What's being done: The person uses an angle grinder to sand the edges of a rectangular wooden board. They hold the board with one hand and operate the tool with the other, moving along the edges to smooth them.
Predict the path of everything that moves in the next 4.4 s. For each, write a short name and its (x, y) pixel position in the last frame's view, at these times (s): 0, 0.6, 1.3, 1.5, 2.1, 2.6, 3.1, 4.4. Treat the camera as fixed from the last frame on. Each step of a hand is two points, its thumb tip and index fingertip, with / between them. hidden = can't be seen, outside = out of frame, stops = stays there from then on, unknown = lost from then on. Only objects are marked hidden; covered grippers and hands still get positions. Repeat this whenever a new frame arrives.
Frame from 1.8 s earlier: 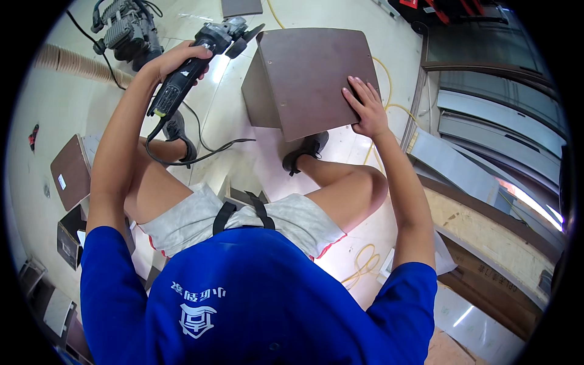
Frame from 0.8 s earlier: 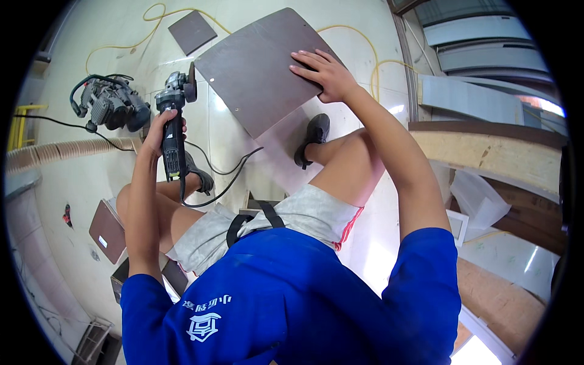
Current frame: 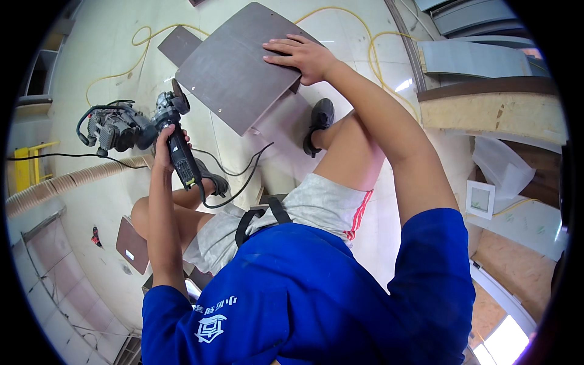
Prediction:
black corded angle grinder: (175, 135) (167, 144) (144, 128) (151, 129) (149, 134) (145, 137) (147, 151) (132, 158)
left hand: (172, 124)/(180, 126) (160, 128)/(164, 132) (143, 117)/(146, 123) (148, 114)/(146, 121) (148, 120)/(149, 127) (145, 122)/(145, 129) (142, 134)/(146, 137) (131, 143)/(137, 151)
right hand: (301, 73)/(265, 60) (278, 76)/(252, 61) (244, 346)/(226, 335) (235, 332)/(226, 324) (277, 99)/(259, 66) (245, 99)/(236, 64) (233, 62)/(213, 44) (210, 89)/(200, 68)

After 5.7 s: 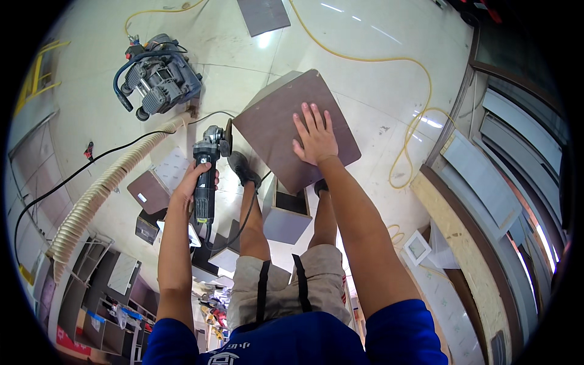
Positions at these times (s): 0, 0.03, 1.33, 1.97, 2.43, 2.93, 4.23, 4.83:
black corded angle grinder: (206, 172) (206, 170) (210, 192) (216, 197) (220, 199) (226, 175) (314, 59) (307, 91)
brown wooden cabinet with overhanging top board: (295, 130) (295, 130) (295, 130) (306, 123) (313, 131) (326, 122) (348, 102) (350, 122)
left hand: (210, 163)/(210, 161) (210, 162)/(210, 160) (210, 182)/(210, 181) (214, 187)/(213, 186) (222, 191)/(216, 186) (232, 168)/(227, 163) (326, 55)/(317, 58) (319, 84)/(310, 86)

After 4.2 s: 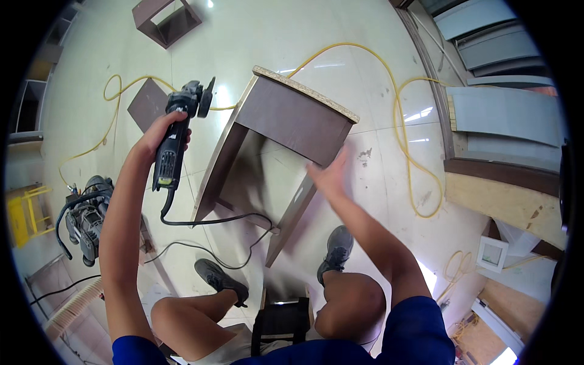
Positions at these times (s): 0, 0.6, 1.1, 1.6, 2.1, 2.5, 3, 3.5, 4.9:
black corded angle grinder: (178, 130) (195, 177) (199, 156) (203, 160) (202, 166) (203, 162) (207, 159) (213, 170) (228, 172)
brown wooden cabinet with overhanging top board: (274, 155) (302, 178) (294, 182) (295, 179) (292, 178) (293, 178) (293, 178) (294, 177) (307, 177)
left hand: (184, 114)/(186, 126) (200, 159)/(201, 167) (209, 141)/(208, 147) (214, 144)/(210, 147) (212, 150)/(209, 153) (213, 147)/(208, 148) (216, 146)/(211, 145) (222, 156)/(213, 151) (231, 164)/(217, 155)
right hand: (316, 162)/(344, 144) (344, 187)/(350, 158) (343, 185)/(350, 156) (342, 186)/(352, 156) (342, 186)/(352, 155) (341, 185)/(352, 156) (340, 186)/(349, 157) (340, 183)/(348, 155) (353, 189)/(354, 167)

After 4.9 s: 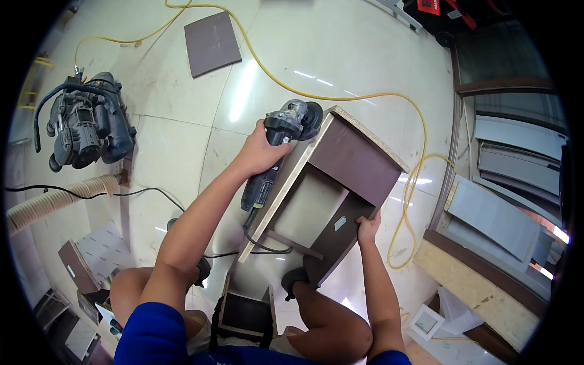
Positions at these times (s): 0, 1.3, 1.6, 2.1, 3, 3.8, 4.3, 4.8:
black corded angle grinder: (276, 151) (287, 140) (284, 138) (281, 142) (282, 134) (280, 129) (278, 130) (281, 134)
left hand: (287, 145)/(270, 127) (299, 139)/(283, 122) (297, 137)/(282, 120) (296, 139)/(280, 121) (295, 131)/(284, 115) stops

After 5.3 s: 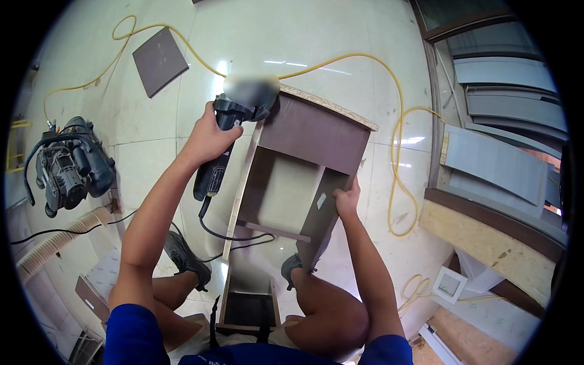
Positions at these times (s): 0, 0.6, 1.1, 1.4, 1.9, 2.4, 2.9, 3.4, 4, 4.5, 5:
left hand: (240, 126)/(221, 109) (242, 126)/(222, 110) (231, 116)/(222, 105) (235, 124)/(229, 114) (244, 125)/(235, 112) (244, 122)/(237, 110) (238, 124)/(231, 115) (242, 124)/(236, 118) (242, 117)/(237, 111) (240, 121)/(237, 117) (242, 113)/(238, 111)

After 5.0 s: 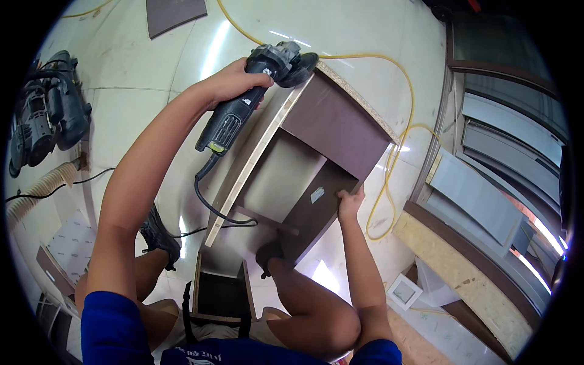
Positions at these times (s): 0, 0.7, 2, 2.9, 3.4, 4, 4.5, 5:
black corded angle grinder: (250, 91) (239, 83) (246, 91) (216, 97) (220, 101) (260, 105) (198, 86) (78, 141)
brown wooden cabinet with overhanging top board: (299, 157) (301, 156) (293, 157) (301, 156) (308, 165) (309, 167) (306, 163) (306, 163)
left hand: (273, 83)/(263, 79) (265, 74)/(253, 66) (266, 92)/(256, 75) (231, 90)/(216, 74) (230, 88)/(214, 81) (272, 94)/(257, 82) (215, 74)/(204, 70) (87, 130)/(72, 93)
right hand: (340, 193)/(350, 176) (339, 192)/(350, 173) (337, 187)/(352, 165) (339, 191)/(349, 172) (349, 195)/(357, 180) (347, 195)/(356, 179) (331, 191)/(336, 181) (343, 141)/(329, 135)

